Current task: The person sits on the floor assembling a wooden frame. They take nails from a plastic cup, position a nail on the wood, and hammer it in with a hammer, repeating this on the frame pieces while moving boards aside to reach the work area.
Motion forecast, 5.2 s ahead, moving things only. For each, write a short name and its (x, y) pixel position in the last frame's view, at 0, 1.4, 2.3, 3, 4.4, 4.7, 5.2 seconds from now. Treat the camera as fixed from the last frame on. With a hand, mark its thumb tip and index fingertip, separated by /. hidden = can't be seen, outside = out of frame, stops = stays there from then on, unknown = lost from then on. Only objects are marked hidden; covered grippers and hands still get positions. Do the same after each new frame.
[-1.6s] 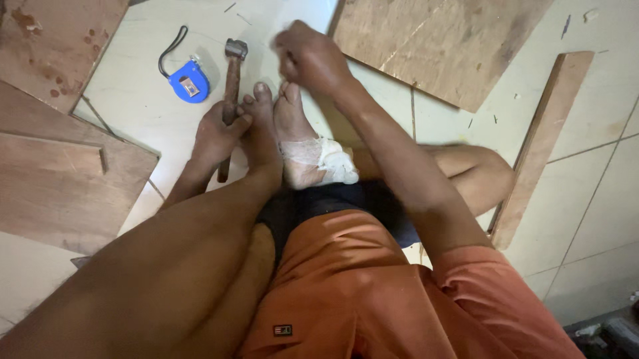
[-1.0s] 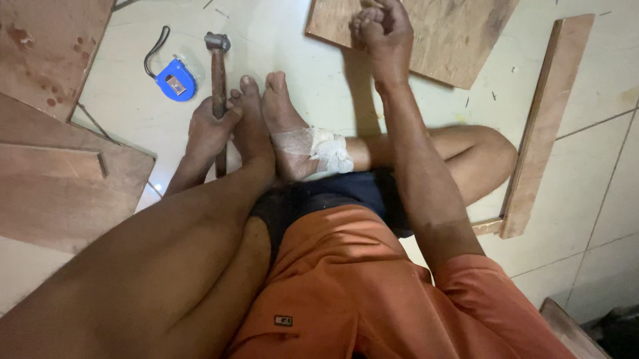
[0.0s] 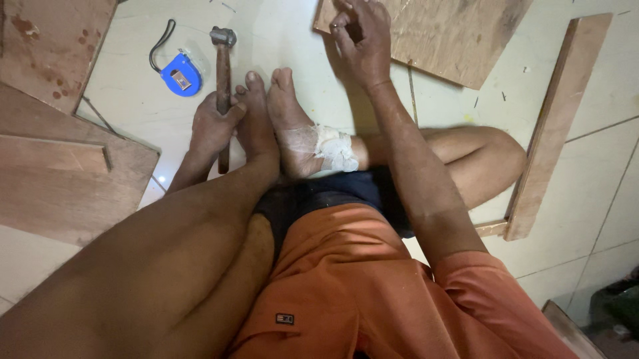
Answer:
wooden-handled hammer: (224, 81) (296, 56) (291, 51) (284, 54) (270, 54) (288, 45) (283, 37)
left hand: (243, 106)/(235, 106) (291, 81)/(286, 74) (280, 78)/(278, 74) (281, 84)/(277, 75) (266, 81)/(264, 77) (283, 74)/(280, 62) (283, 62)/(270, 52)
right hand: (337, 26)/outside (331, 25)/outside (329, 46)/outside stops

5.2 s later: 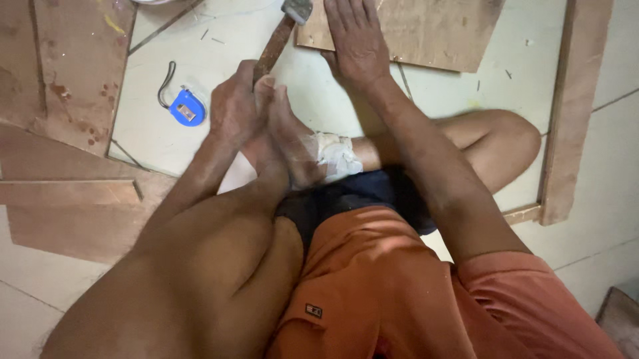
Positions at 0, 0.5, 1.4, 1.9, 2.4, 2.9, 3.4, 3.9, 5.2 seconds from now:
wooden-handled hammer: (270, 57) (282, 66) (262, 109) (260, 120) (256, 104) (255, 103) (285, 73) (288, 68) (293, 80)
small metal nail: (218, 41) (218, 41) hidden hidden (316, 36) (322, 34) (323, 37) hidden hidden
left hand: (272, 80)/(261, 73) (276, 86)/(264, 82) (266, 121)/(268, 136) (264, 124)/(267, 136) (262, 115)/(262, 127) (264, 116)/(263, 128) (278, 113)/(274, 95) (281, 102)/(277, 80) (277, 111)/(272, 86)
right hand: (322, 53)/outside (321, 53)/outside (230, 34)/(230, 32) (224, 56)/(217, 46) (328, 35)/(324, 34) (326, 39)/(321, 26) (326, 36)/(326, 5) (318, 41)/outside (323, 45)/outside

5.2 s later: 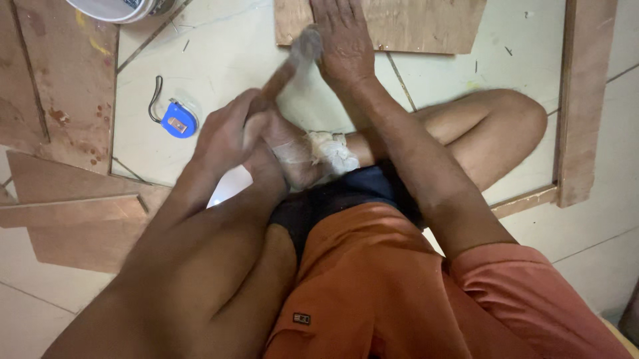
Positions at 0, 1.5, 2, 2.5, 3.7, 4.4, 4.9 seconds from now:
wooden-handled hammer: (279, 82) (262, 72) (267, 68) (207, 84) (210, 78) stops
plywood panel with wooden frame strip: (384, 20) (384, 20) (384, 20) (384, 20) outside outside (435, 2)
left hand: (265, 114)/(259, 90) (257, 110)/(246, 83) (257, 100)/(248, 89) (216, 94)/(204, 102) (311, 74)/(311, 55) (244, 106)/(242, 91) (245, 99)/(240, 85)
right hand: (310, 41)/outside (307, 49)/outside (307, 50)/outside (385, 57)/(416, 10) (343, 11)/outside (362, 68)/(373, 5) (366, 76)/(364, 16)

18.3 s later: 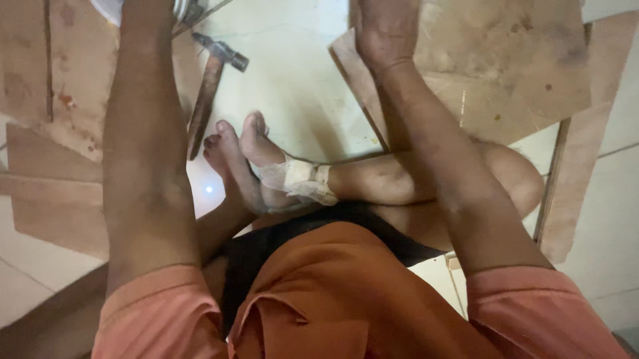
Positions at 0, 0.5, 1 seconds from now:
left hand: (199, 5)/(190, 7) outside outside

